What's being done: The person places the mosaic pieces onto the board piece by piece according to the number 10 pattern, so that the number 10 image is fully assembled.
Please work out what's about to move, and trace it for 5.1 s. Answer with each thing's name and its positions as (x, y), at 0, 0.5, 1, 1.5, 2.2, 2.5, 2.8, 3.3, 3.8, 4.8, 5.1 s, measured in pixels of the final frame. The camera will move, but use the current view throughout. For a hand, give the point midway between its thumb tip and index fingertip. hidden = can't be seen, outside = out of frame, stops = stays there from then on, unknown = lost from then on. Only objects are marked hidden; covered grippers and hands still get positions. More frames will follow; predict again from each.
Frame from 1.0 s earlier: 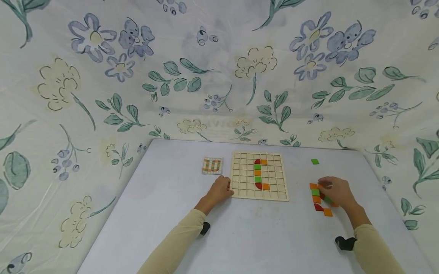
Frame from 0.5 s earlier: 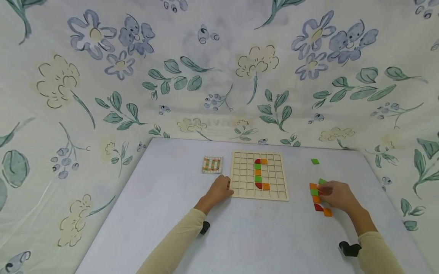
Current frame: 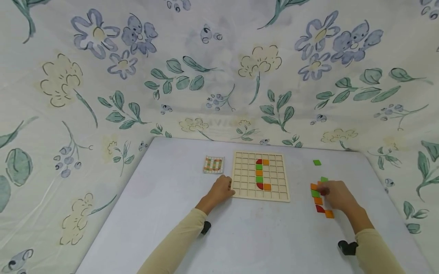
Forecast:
red quarter-circle tile: (322, 190) (323, 189) (321, 188) (322, 187) (322, 187) (322, 185) (301, 179) (273, 184) stops
right hand: (308, 192) (306, 192) (305, 189) (303, 187) (305, 187) (304, 185) (285, 178) (257, 183) (258, 185) (260, 184) (272, 177)

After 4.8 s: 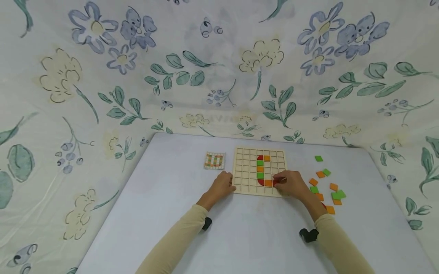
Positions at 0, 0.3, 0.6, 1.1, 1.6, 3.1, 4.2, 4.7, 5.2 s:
green square tile: (327, 172) (327, 172) (327, 172) (327, 172) (326, 170) (276, 176) stops
right hand: (261, 181) (273, 174) (302, 167) (314, 170) (313, 171) (265, 176) (265, 176) (297, 166) (306, 171)

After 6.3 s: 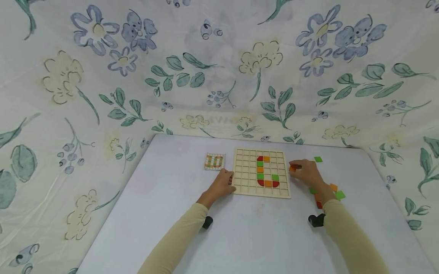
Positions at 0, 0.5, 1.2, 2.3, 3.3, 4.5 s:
orange square tile: (293, 169) (276, 170) stops
green square tile: (318, 159) (318, 159) (318, 159) (317, 159) (319, 160) (274, 162)
right hand: (277, 167) (261, 168) (260, 169) (301, 157) (308, 160) (262, 162)

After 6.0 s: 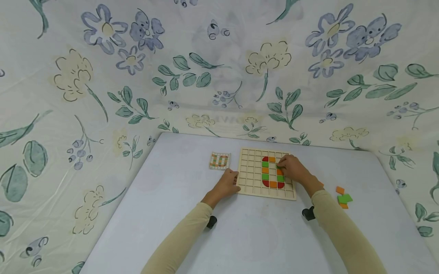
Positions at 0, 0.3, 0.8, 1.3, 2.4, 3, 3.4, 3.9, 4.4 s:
red quarter-circle tile: (325, 208) (325, 208) (325, 208) (325, 208) (326, 207) (325, 204) (326, 203) (318, 196) (296, 171)
right hand: (267, 166) (264, 166) (280, 161) (304, 178) (314, 208) (308, 206) (309, 205) (303, 193) (285, 169)

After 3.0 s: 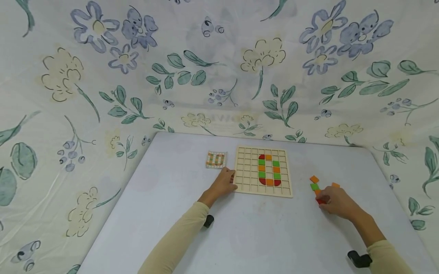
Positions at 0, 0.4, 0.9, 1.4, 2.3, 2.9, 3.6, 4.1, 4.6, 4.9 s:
red quarter-circle tile: (321, 201) (322, 200) (314, 193) (292, 168) (276, 158) stops
right hand: (305, 203) (305, 203) (299, 190) (282, 167) (266, 157) (266, 157) (265, 151) (293, 151) (321, 177) (319, 185)

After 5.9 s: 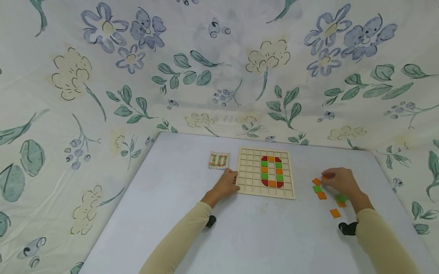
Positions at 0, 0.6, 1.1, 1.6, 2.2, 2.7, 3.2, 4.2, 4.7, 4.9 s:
orange square tile: (324, 179) (274, 153) (251, 151) (243, 154) stops
right hand: (308, 178) (258, 154) (236, 154) (228, 155) (229, 156) (231, 155) (235, 151) (322, 179) (330, 199) (330, 201)

